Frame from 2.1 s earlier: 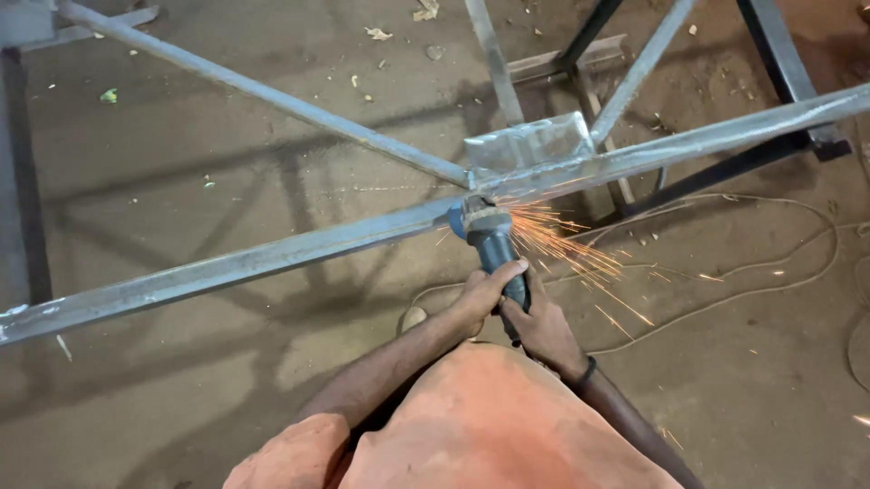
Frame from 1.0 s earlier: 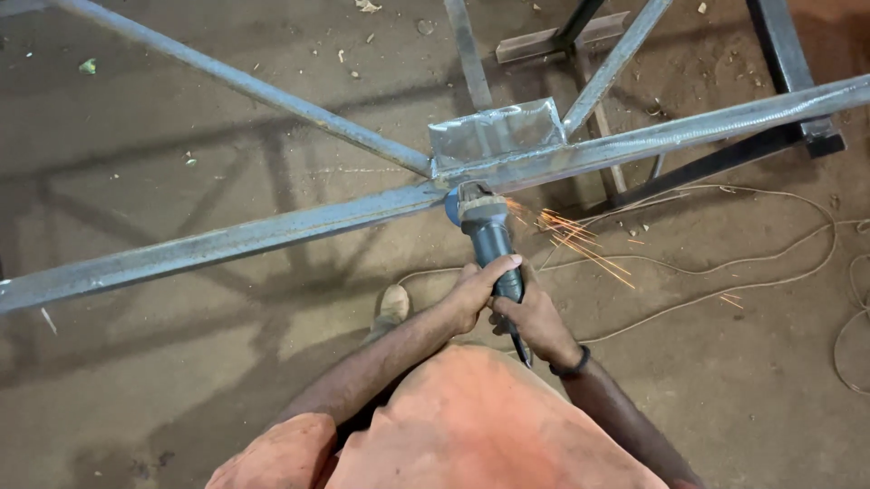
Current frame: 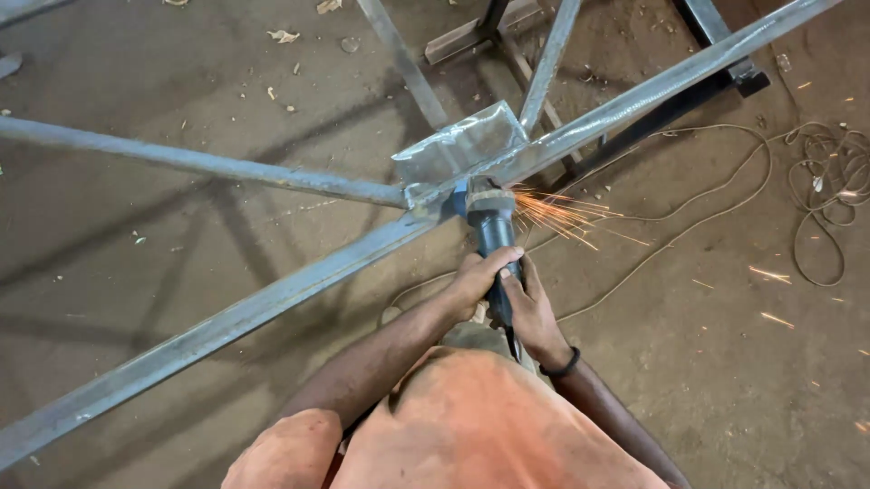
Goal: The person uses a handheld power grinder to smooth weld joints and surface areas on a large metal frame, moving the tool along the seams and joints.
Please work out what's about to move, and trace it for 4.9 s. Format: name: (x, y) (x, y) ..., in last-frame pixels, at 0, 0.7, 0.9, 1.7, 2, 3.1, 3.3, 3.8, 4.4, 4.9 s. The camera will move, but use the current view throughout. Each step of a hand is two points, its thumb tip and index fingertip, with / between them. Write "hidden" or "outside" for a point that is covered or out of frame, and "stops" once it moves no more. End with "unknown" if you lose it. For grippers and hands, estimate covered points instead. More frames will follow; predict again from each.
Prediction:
angle grinder with blue disc: (493, 236) (517, 218) (513, 219) (496, 249) (490, 263) (482, 237) (478, 234) (475, 237) (472, 241) (479, 250)
left hand: (515, 250)/(516, 268) (539, 230)/(540, 251) (534, 230)/(539, 251) (517, 266)/(522, 285) (512, 277)/(517, 295) (511, 258)/(523, 258) (506, 255)/(519, 259) (503, 257)/(517, 265) (500, 259)/(502, 267) (503, 267)/(504, 284)
right hand: (506, 272)/(510, 249) (533, 253)/(528, 238) (531, 256)/(531, 235) (510, 288)/(514, 270) (500, 307)/(513, 278) (496, 303)/(519, 242) (490, 298)/(511, 236) (492, 298)/(510, 237) (491, 301)/(508, 247) (496, 308)/(512, 260)

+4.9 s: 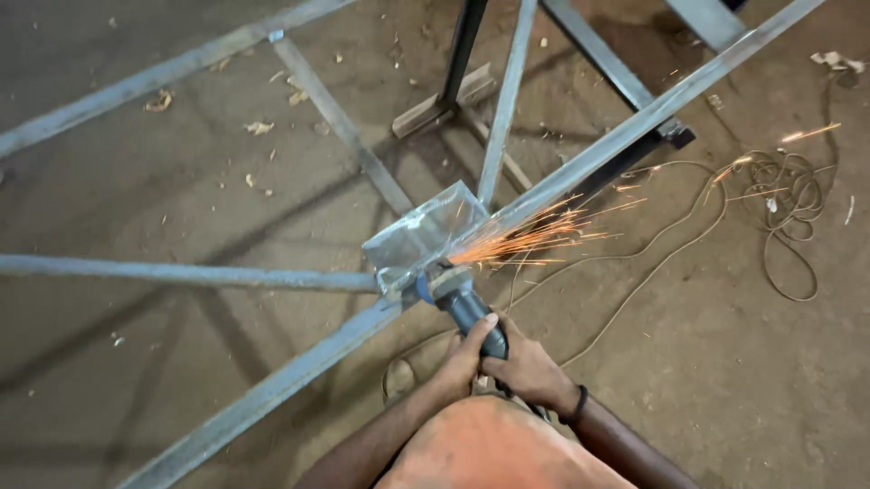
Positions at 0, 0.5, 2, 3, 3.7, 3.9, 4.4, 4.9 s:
angle grinder with blue disc: (462, 304) (461, 290) (503, 257) (497, 257) (482, 260) (510, 245) (424, 325) (468, 300)
left hand: (488, 317)/(492, 332) (485, 303)/(490, 321) (520, 262)/(525, 276) (519, 262)/(527, 282) (508, 271)/(513, 289) (531, 249)/(537, 270) (449, 330)/(460, 331) (499, 308)/(507, 316)
right hand: (485, 362)/(495, 310) (484, 349)/(498, 294) (504, 300)/(527, 263) (501, 300)/(512, 267) (500, 311)/(514, 264) (519, 288)/(527, 257) (452, 376)/(453, 316) (481, 357)/(482, 335)

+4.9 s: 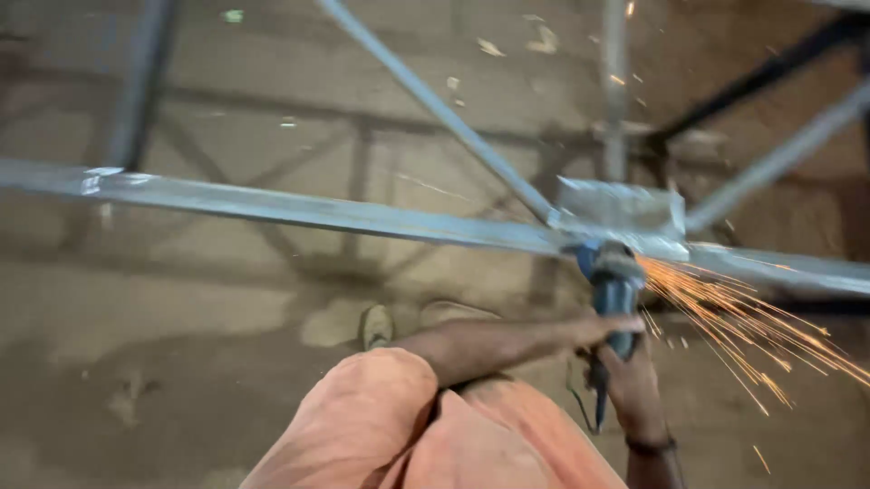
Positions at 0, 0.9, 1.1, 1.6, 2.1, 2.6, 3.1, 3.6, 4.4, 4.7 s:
angle grinder with blue disc: (614, 295) (375, 214) (393, 240) (426, 239) (372, 199) (405, 224) (382, 216) (347, 190) (352, 209) (341, 197)
left hand: (636, 323)/(624, 336) (402, 213)/(419, 226) (416, 237)/(431, 245) (455, 241)/(468, 251) (409, 197)/(421, 209) (440, 219)/(447, 226) (419, 210)/(421, 214) (387, 187)/(401, 198) (395, 212)/(400, 208) (385, 206)/(393, 204)
right hand: (598, 343)/(607, 329) (406, 258)/(412, 242) (426, 283)/(418, 234) (461, 289)/(456, 260) (413, 242)/(402, 212) (438, 265)/(436, 239) (420, 259)/(418, 231) (389, 231)/(383, 191) (397, 261)/(394, 208) (390, 246)/(388, 205)

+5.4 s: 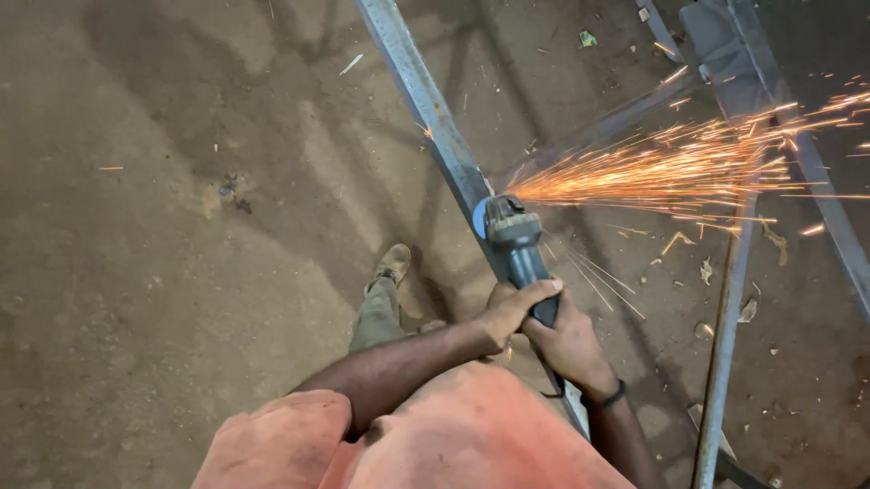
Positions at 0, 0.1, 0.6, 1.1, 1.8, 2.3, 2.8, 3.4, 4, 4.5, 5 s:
angle grinder with blue disc: (521, 254) (521, 244) (517, 236) (528, 239) (551, 233) (569, 244) (558, 241) (565, 279) (550, 245) (552, 270) (537, 256)
left hand: (552, 280)/(553, 283) (551, 275)/(552, 282) (549, 264)/(551, 278) (559, 266)/(561, 281) (579, 263)/(583, 261) (593, 282)/(595, 277) (588, 276)/(593, 271) (591, 313)/(594, 309) (578, 276)/(578, 274) (574, 310)/(576, 308) (559, 296)/(564, 295)
right hand: (523, 315)/(548, 281) (523, 308)/(548, 272) (523, 297)/(548, 268) (534, 300)/(557, 269) (553, 296)/(584, 251) (561, 308)/(599, 263) (564, 308)/(598, 257) (564, 344)/(597, 298) (546, 307)/(576, 271) (537, 334)/(570, 307) (528, 321)/(565, 283)

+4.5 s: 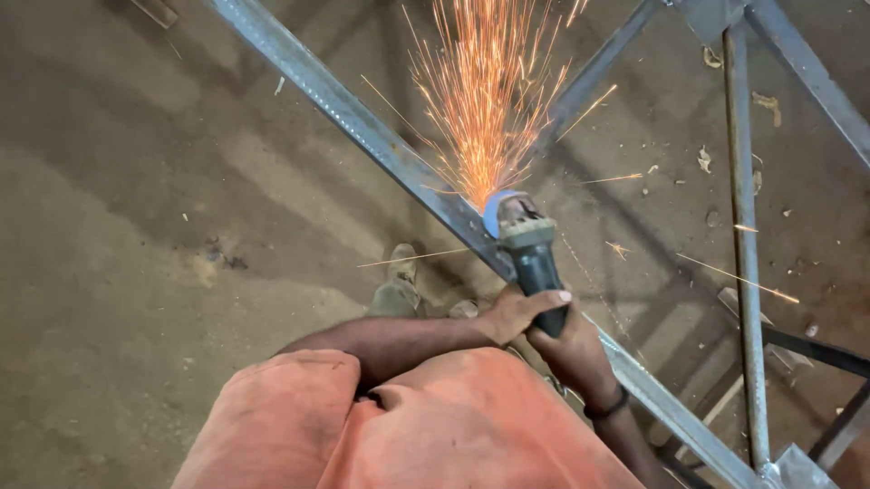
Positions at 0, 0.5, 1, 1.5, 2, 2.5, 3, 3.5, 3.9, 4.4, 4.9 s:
angle grinder with blue disc: (530, 257) (510, 250) (507, 228) (543, 279) (523, 255) (505, 217) (507, 219) (531, 248) (514, 220) (511, 252) (510, 269)
left hand: (561, 295)/(563, 289) (542, 286)/(547, 281) (543, 253)/(547, 259) (572, 314)/(571, 314) (547, 293)/(546, 283) (537, 252)/(541, 243) (537, 262)/(542, 250) (554, 286)/(559, 277) (535, 254)/(536, 260) (527, 290)/(524, 294) (516, 313)/(521, 307)
right hand: (530, 326)/(558, 288) (516, 320)/(545, 270) (517, 296)/(543, 260) (530, 345)/(549, 334) (511, 316)/(543, 278) (507, 279)/(536, 231) (511, 285)/(540, 233) (518, 313)/(562, 270) (504, 280)/(532, 253) (490, 308)/(524, 282) (476, 321)/(525, 300)

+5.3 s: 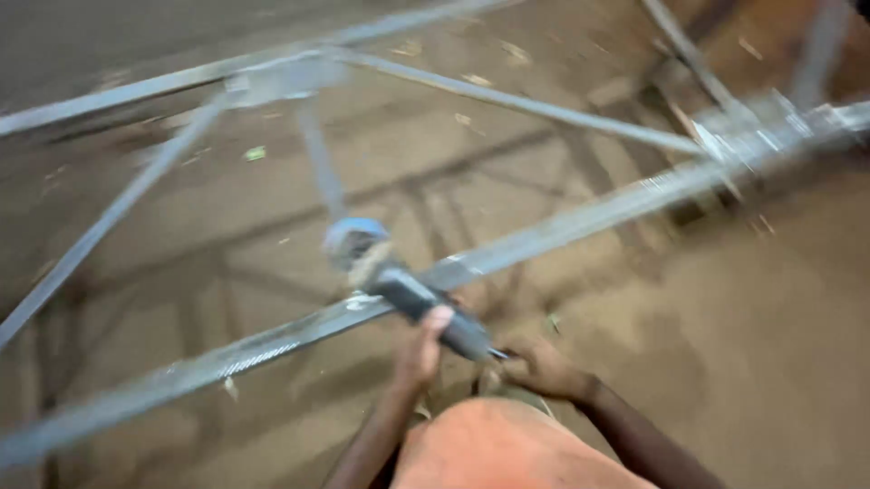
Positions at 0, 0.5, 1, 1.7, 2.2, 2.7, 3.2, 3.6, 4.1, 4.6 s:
angle grinder with blue disc: (405, 291) (310, 302) (332, 295) (365, 284) (361, 309) (350, 354) (408, 346) (511, 320) (548, 295) (551, 289)
long power cord: (523, 374) (726, 417) (523, 467) (584, 446) (600, 431) (648, 473) (724, 259) stops
left hand: (442, 317)/(446, 301) (369, 322)/(379, 289) (404, 314)/(412, 283) (417, 339)/(413, 296) (424, 359)/(412, 315) (416, 391)/(402, 350) (472, 383)/(459, 360) (568, 360)/(547, 333) (597, 316)/(583, 304) (600, 308)/(586, 293)
right hand: (503, 374)/(497, 358) (718, 445)/(730, 449) outside outside outside outside/(729, 480) (603, 386)/(604, 338) (550, 395)/(545, 314) (600, 351)/(579, 287) (602, 342)/(581, 281)

